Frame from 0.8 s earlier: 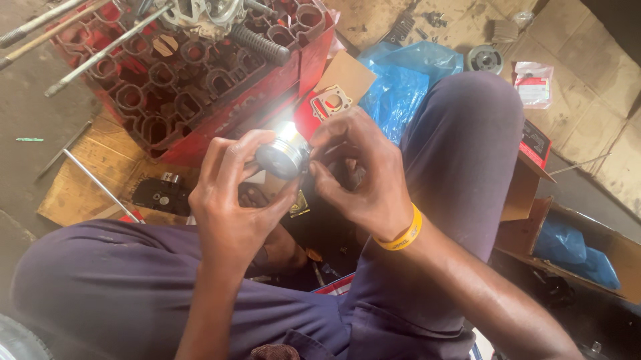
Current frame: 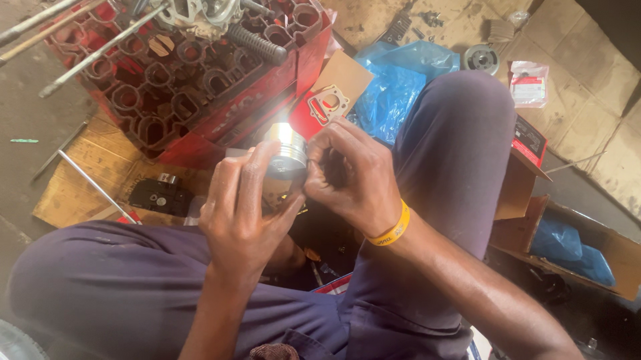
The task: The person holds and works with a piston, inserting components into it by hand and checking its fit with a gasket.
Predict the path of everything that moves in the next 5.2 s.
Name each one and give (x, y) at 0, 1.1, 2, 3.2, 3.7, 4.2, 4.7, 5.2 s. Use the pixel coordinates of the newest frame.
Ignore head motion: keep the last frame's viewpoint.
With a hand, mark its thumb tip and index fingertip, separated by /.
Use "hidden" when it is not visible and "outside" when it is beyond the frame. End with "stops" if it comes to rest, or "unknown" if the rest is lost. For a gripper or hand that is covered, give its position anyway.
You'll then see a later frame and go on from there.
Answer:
silver metal piston: (284, 152) (279, 148) (286, 160) (293, 177) (298, 176) (291, 185) (283, 193) (278, 188)
left hand: (300, 180)/(275, 145) (292, 167)/(262, 135) (294, 177)/(269, 134) (294, 204)/(270, 140) (284, 207)/(278, 136) (277, 221)/(280, 138) (288, 237)/(248, 138) (292, 215)/(241, 192)
right hand: (316, 168)/(320, 157) (308, 160)/(311, 147) (313, 166)/(296, 129) (296, 196)/(320, 164) (286, 196)/(324, 155) (280, 209)/(331, 170) (280, 221)/(328, 195) (290, 239)/(325, 164)

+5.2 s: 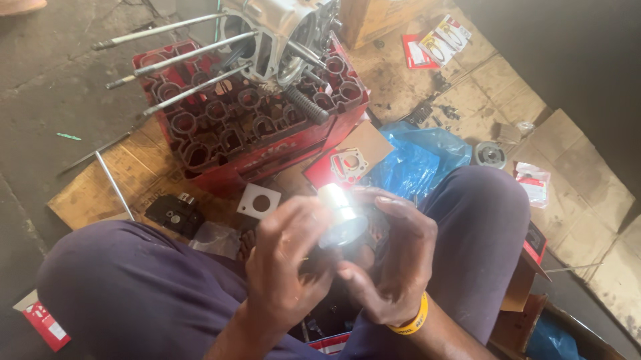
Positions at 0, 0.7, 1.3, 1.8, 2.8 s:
silver metal piston: (340, 216) (351, 224) (358, 222) stops
left hand: (339, 243)/(315, 213) (322, 235)/(326, 188) (352, 247)/(340, 197) (354, 253)/(340, 201) (356, 253)/(334, 207)
right hand: (339, 263)/(388, 203) (349, 250)/(383, 195) (370, 255)/(367, 188) (367, 255)/(360, 197) (385, 246)/(362, 193)

